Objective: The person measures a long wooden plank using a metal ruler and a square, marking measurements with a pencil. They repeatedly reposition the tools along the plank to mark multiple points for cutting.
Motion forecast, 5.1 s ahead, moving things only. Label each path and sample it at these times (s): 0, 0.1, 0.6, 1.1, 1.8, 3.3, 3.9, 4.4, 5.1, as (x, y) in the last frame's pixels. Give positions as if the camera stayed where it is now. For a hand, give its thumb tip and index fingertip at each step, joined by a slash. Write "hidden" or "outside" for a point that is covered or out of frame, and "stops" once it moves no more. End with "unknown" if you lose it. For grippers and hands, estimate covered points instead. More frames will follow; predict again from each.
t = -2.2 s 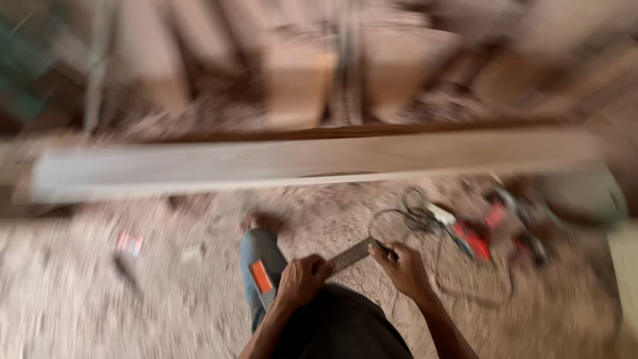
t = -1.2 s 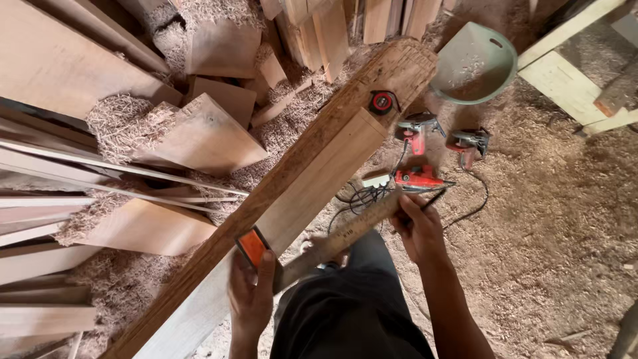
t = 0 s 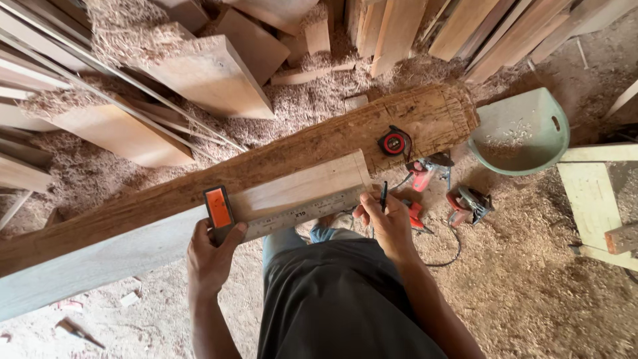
black pen: (384, 197) (385, 198) (392, 200) (371, 192) (361, 184) (405, 173) (395, 172) (393, 172) (390, 184)
right hand: (365, 195)/(358, 202) (365, 196)/(358, 202) (382, 194)/(379, 195) (338, 200)/(337, 198) (331, 197)/(329, 192) (367, 180)/(366, 188) (364, 182)/(362, 182) (360, 184)/(361, 183) (357, 187)/(353, 184)

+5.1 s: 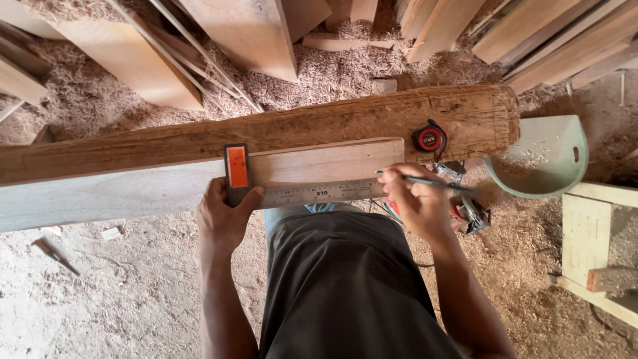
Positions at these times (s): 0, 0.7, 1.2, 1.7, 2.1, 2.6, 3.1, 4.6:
metal try square with orange handle: (297, 194) (296, 196) (295, 196) (297, 195) (296, 196) (296, 195) (297, 194) (328, 147)
black pen: (427, 182) (403, 176) (398, 177) (406, 174) (403, 174) (402, 175) (414, 166) (354, 197)
left hand: (258, 191)/(238, 191) (259, 190)/(239, 189) (258, 190)/(240, 189) (259, 190)/(240, 190) (258, 190)/(239, 190) (258, 190)/(240, 190) (258, 190)/(238, 187) (306, 225)/(321, 190)
right hand: (390, 177)/(385, 173) (364, 180)/(363, 175) (363, 181)/(363, 175) (369, 178)/(368, 176) (366, 179)/(366, 174) (367, 180)/(367, 174) (377, 166)/(372, 167) (331, 203)/(329, 215)

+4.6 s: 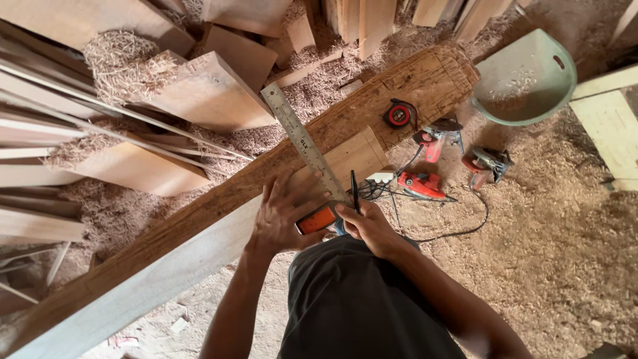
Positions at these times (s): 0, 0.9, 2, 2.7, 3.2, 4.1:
metal try square with orange handle: (314, 162) (315, 159) (321, 154) (325, 149) (343, 141) (341, 140)
black pen: (355, 192) (374, 204) (367, 182) (380, 187) (388, 169) (404, 170)
left hand: (327, 234)/(325, 199) (324, 233)/(326, 197) (329, 227)/(335, 195) (336, 224)/(340, 194) (358, 218)/(355, 184) (352, 217)/(354, 182)
right hand: (338, 206)/(342, 217) (352, 191)/(354, 189) (362, 184)/(363, 189) (372, 187)/(373, 188) (375, 179)/(373, 181) (384, 162)/(381, 158)

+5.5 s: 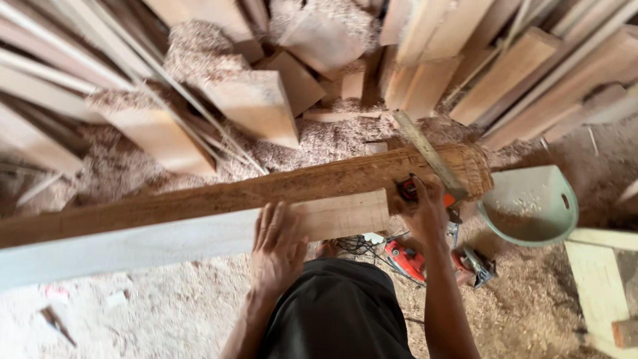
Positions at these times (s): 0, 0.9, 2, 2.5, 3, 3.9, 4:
black pen: hidden (362, 277) (444, 203) (391, 209) (387, 207) (378, 203) (378, 201)
red and black tape measure: (407, 189) (331, 288) (134, 275) (133, 271) (134, 269) (128, 272) (124, 278)
left hand: (302, 236)/(296, 220) (342, 298)/(333, 265) (158, 271)/(153, 266) (156, 268)/(152, 263) (158, 263)/(153, 259) (156, 267)/(140, 267) (153, 272)/(133, 272)
right hand: (396, 195)/(418, 173) (349, 285)/(350, 277) (420, 209)/(433, 196) (388, 217)/(393, 215) (387, 215)/(394, 216) (385, 220)/(394, 212) (387, 220)/(392, 210)

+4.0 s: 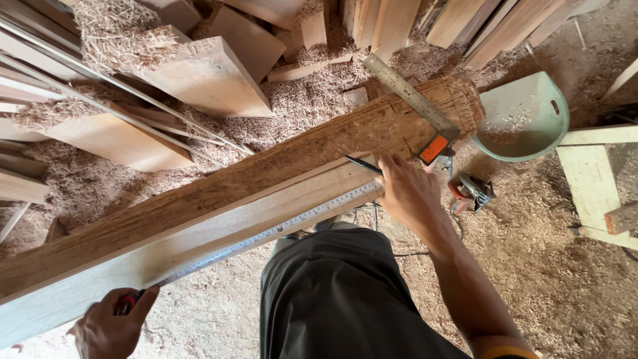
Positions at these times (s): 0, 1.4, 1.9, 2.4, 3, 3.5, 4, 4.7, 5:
black pen: (367, 166) hidden hidden hidden outside (23, 314) (62, 297) (82, 288) (82, 289)
red and black tape measure: (127, 303) outside outside outside outside outside outside outside outside
left hand: (154, 291)/(133, 295) outside outside outside outside outside outside outside outside

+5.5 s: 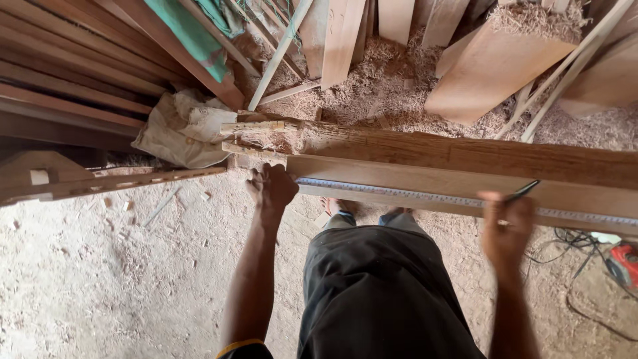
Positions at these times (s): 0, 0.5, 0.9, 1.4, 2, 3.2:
black pen: (520, 192) (379, 192) (360, 189) (322, 178) (320, 177) (459, 166)
left hand: (292, 176)/(283, 181) (297, 179)/(287, 182) (297, 182)/(288, 181) (296, 184)/(288, 182) (302, 188)/(289, 173) (295, 171)/(284, 168)
right hand: (493, 198)/(484, 200) (358, 185)/(356, 183) (333, 182)/(335, 177) (295, 173)/(297, 170) (293, 179)/(291, 173) (456, 144)/(457, 134)

